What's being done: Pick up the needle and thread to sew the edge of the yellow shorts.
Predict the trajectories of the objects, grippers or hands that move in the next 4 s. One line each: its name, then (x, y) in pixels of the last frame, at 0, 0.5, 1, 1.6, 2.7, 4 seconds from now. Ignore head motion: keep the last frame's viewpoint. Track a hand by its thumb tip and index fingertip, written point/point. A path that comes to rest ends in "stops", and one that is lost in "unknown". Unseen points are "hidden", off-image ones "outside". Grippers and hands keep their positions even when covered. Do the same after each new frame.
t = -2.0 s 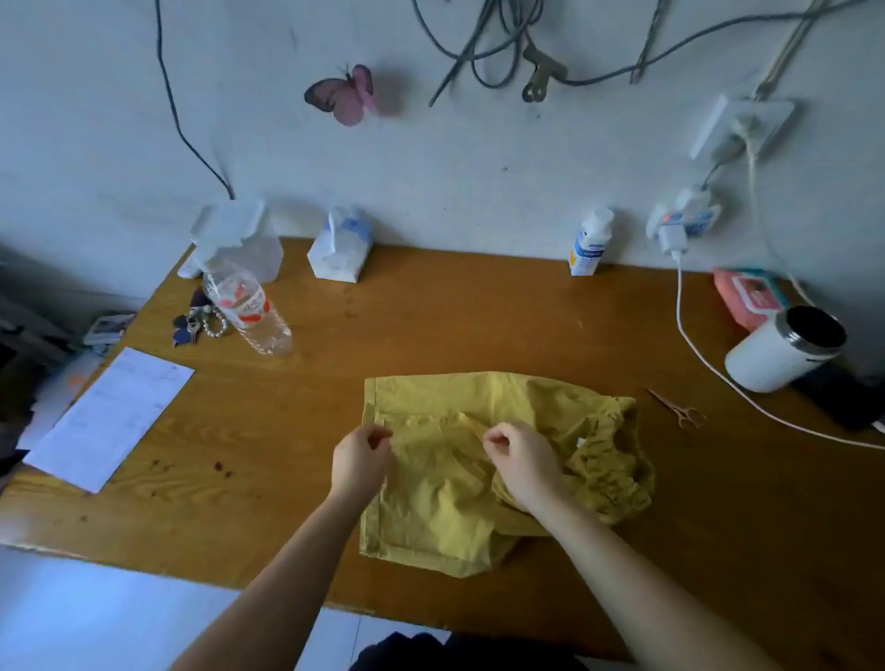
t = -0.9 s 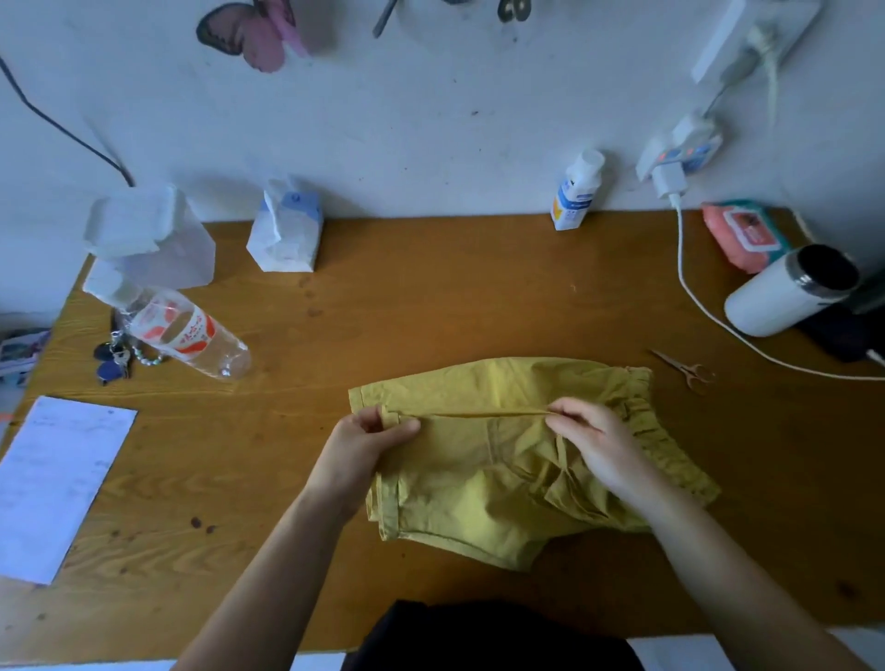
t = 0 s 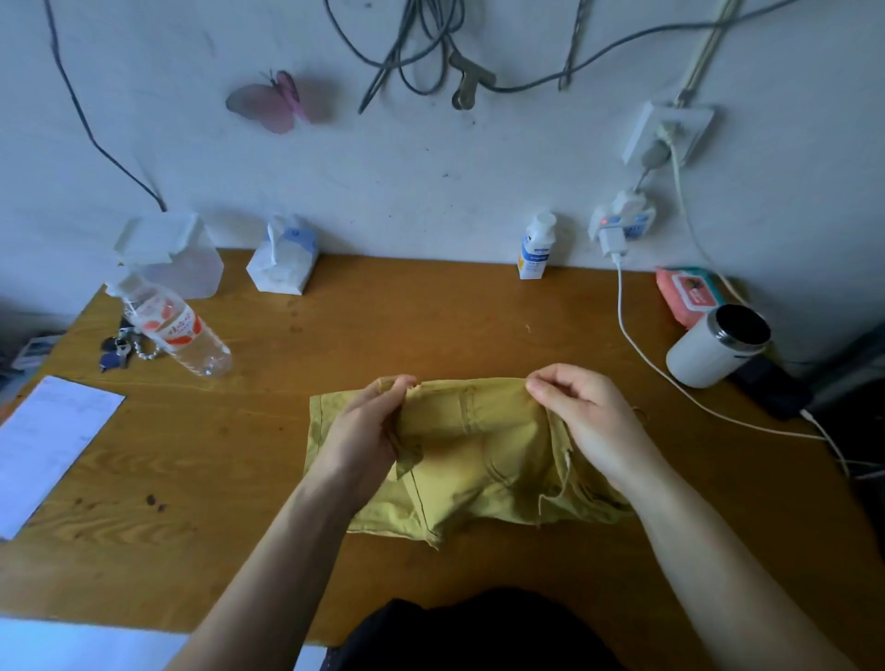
yellow shorts: (477, 457) (474, 463) (476, 466) (490, 457) (517, 455) (507, 463)
left hand: (408, 372)/(429, 389) (467, 391)/(473, 402) (508, 408)/(508, 412) (513, 408)/(506, 406) (579, 471)/(570, 476) (567, 474)/(559, 483)
right hand: (526, 377)/(513, 391) (499, 388)/(485, 399) (506, 409)/(518, 389) (557, 397)/(559, 407) (652, 496)/(657, 500) (650, 484)/(644, 490)

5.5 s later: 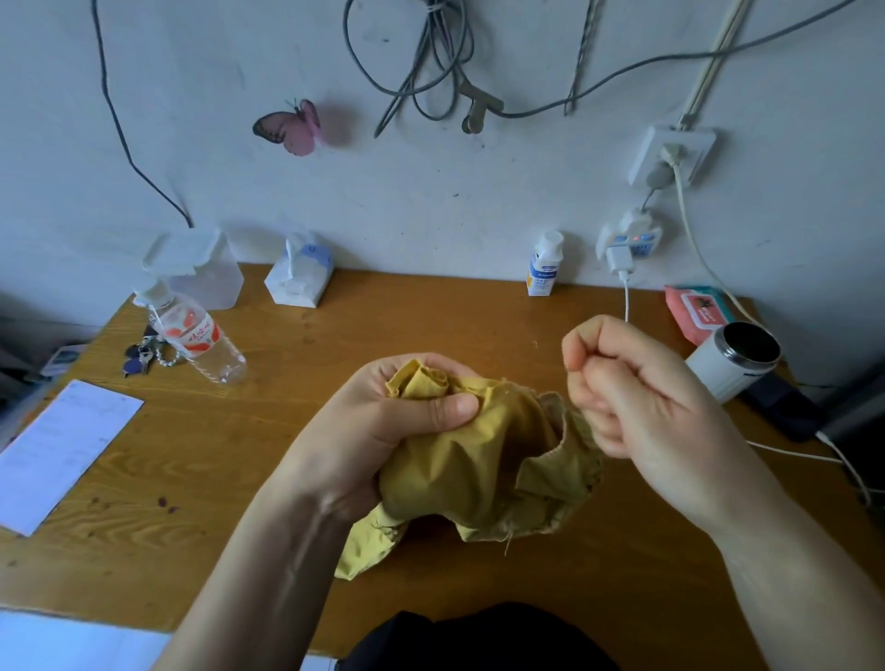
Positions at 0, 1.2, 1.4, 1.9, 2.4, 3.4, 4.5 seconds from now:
yellow shorts: (470, 459) (477, 463) (478, 462) (477, 465) (476, 458) (477, 455) (488, 468)
needle with yellow thread: (568, 365) (523, 378) (525, 378) (524, 380) (522, 366) (527, 379) (528, 390)
left hand: (478, 416)/(481, 402) (499, 400)/(503, 402) (486, 385)/(493, 400) (490, 380)/(504, 394) (479, 368)/(497, 374) (483, 362)/(498, 373) (496, 376)/(515, 398)
right hand: (573, 356)/(565, 388) (521, 380)/(522, 406) (521, 379)/(530, 410) (520, 382)/(529, 411) (534, 371)/(521, 375) (525, 382)/(502, 344) (521, 397)/(524, 415)

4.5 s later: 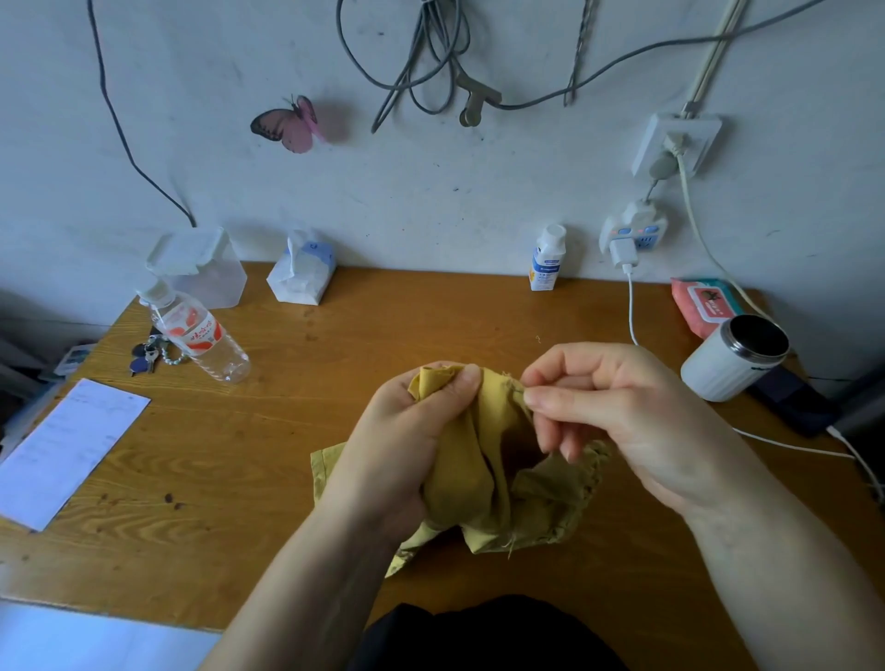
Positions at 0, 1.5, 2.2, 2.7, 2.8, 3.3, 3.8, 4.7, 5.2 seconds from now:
yellow shorts: (477, 466) (482, 502) (480, 510) (480, 510) (478, 507) (475, 510) (467, 509) (472, 517) (472, 514)
needle with yellow thread: (517, 387) (508, 404) (502, 397) (503, 391) (499, 385) (487, 387) (475, 394) (482, 375) (516, 333)
left hand: (485, 373)/(505, 395) (508, 403)/(527, 413) (503, 398)/(530, 417) (507, 411)/(521, 432) (501, 404)/(516, 427) (497, 411)/(507, 423) (485, 402)/(492, 424) (504, 427)/(520, 435) (492, 432)/(501, 440)
right hand: (511, 394)/(513, 412) (515, 419)/(505, 413) (503, 398)/(498, 393) (492, 377)/(493, 386) (489, 366)/(485, 376) (480, 382)/(482, 398) (474, 389)/(470, 406) (474, 382)/(485, 413) (507, 335)/(513, 350)

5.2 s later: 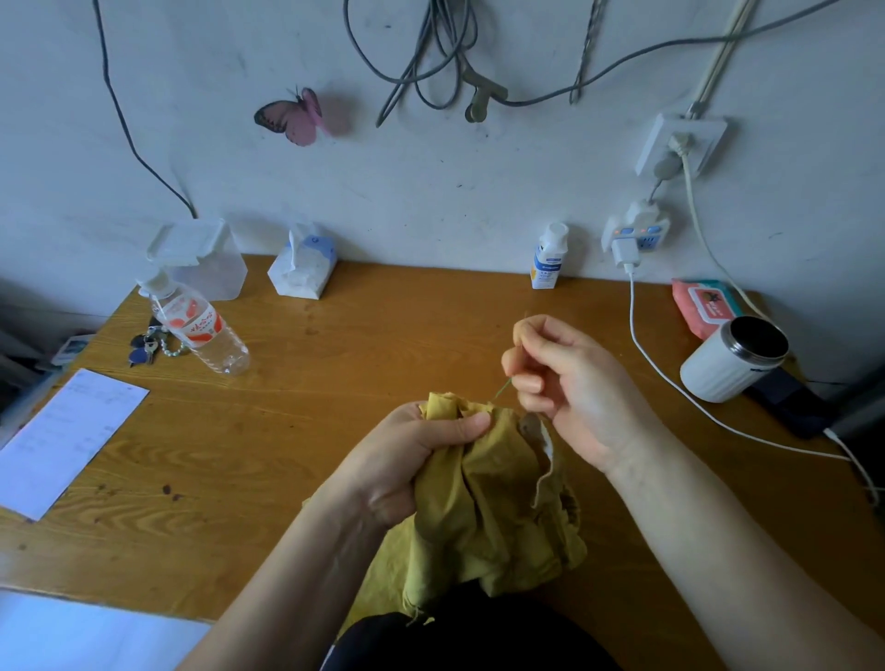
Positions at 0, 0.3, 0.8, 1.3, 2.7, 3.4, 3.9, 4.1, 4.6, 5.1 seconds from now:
yellow shorts: (473, 509) (471, 511) (447, 511) (417, 503) (414, 497) (425, 493) (457, 500) stops
needle with yellow thread: (520, 329) (536, 287) (566, 245) (577, 265) (714, 320) (671, 327) (480, 389) (495, 382) stops
left hand: (495, 428)/(503, 436) (495, 431)/(503, 439) (454, 423)/(462, 433) (382, 402)/(382, 411) (350, 386)/(354, 396) (393, 379)/(398, 392) (478, 386)/(492, 390) stops
right hand: (511, 331)/(517, 346) (530, 292)/(535, 303) (564, 245)/(570, 247) (576, 263)/(570, 265) (713, 316)/(705, 310) (670, 328)/(667, 323) (487, 391)/(479, 390) (501, 381)/(497, 385) (502, 383)/(496, 386) (499, 388)/(477, 375)

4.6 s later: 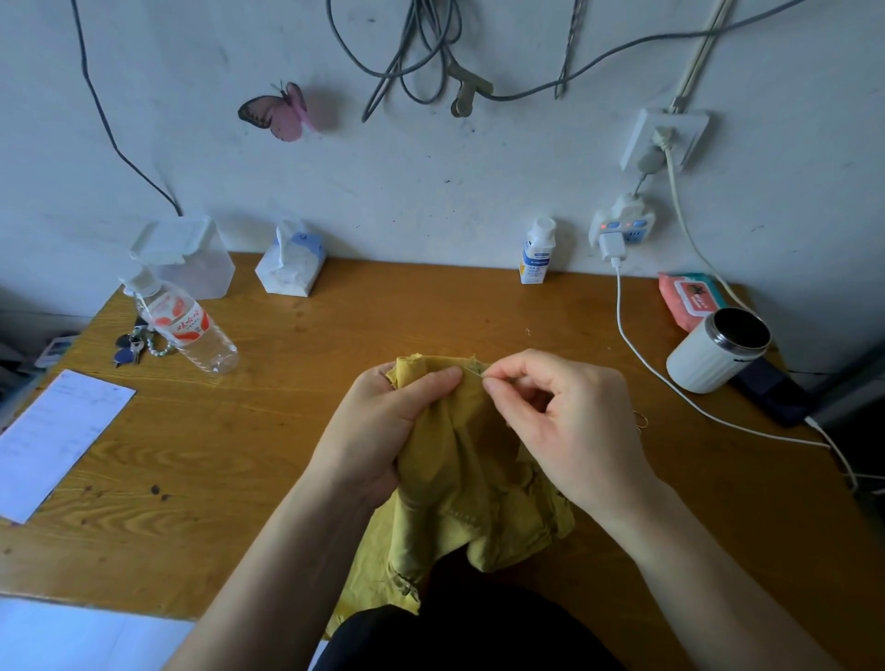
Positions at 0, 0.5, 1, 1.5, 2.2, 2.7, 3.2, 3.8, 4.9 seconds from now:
yellow shorts: (445, 487) (448, 491) (451, 496) (455, 492) (468, 491) (468, 496) (461, 488) (459, 494) (465, 509)
needle with yellow thread: (478, 374) (480, 379) (480, 376) (489, 375) (509, 393) (498, 395) (493, 382) (473, 388) (508, 331)
left hand: (464, 375)/(476, 380) (465, 375)/(478, 378) (469, 377)/(474, 380) (477, 379)/(474, 382) (497, 393)/(510, 405) (498, 402)/(511, 407) (476, 386)/(500, 384) (490, 390)/(495, 406) (492, 412)/(489, 438)
right hand: (488, 374)/(481, 377) (485, 379)/(463, 366) (481, 378)/(473, 378) (492, 373)/(486, 389) (512, 398)/(502, 408) (495, 393)/(499, 408) (498, 389)/(488, 387) (478, 378)/(481, 380) (500, 337)/(497, 355)

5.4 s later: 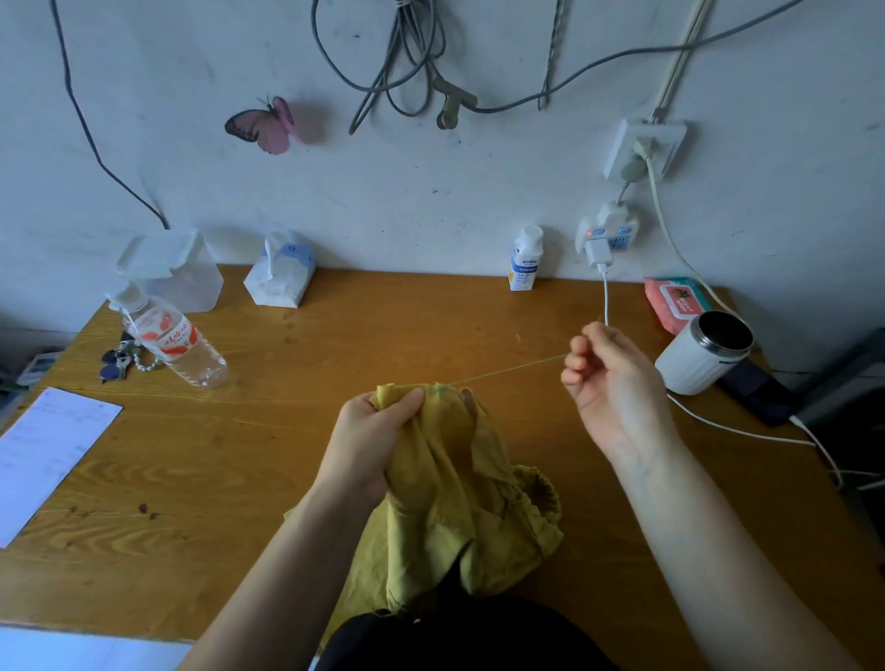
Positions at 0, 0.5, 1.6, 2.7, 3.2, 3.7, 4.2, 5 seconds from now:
yellow shorts: (436, 505) (410, 492) (426, 494) (431, 497) (431, 501) (430, 503) (433, 507) (443, 498)
needle with yellow thread: (588, 329) (710, 339) (557, 348) (450, 384) (457, 391) (444, 398) (448, 394) (476, 395)
left hand: (423, 390)/(430, 405) (361, 380)/(371, 392) (408, 373)/(418, 391) (437, 383)/(447, 388) (436, 388)/(448, 389) (428, 392)/(430, 402) (441, 398)/(448, 403) (457, 403)/(472, 405)
right hand: (585, 326)/(585, 329) (699, 338)/(687, 338) (553, 364)/(546, 370) (459, 388)/(450, 382) (453, 396)/(439, 359) (442, 395)/(432, 396) (449, 392)/(438, 391) (481, 409)/(471, 414)

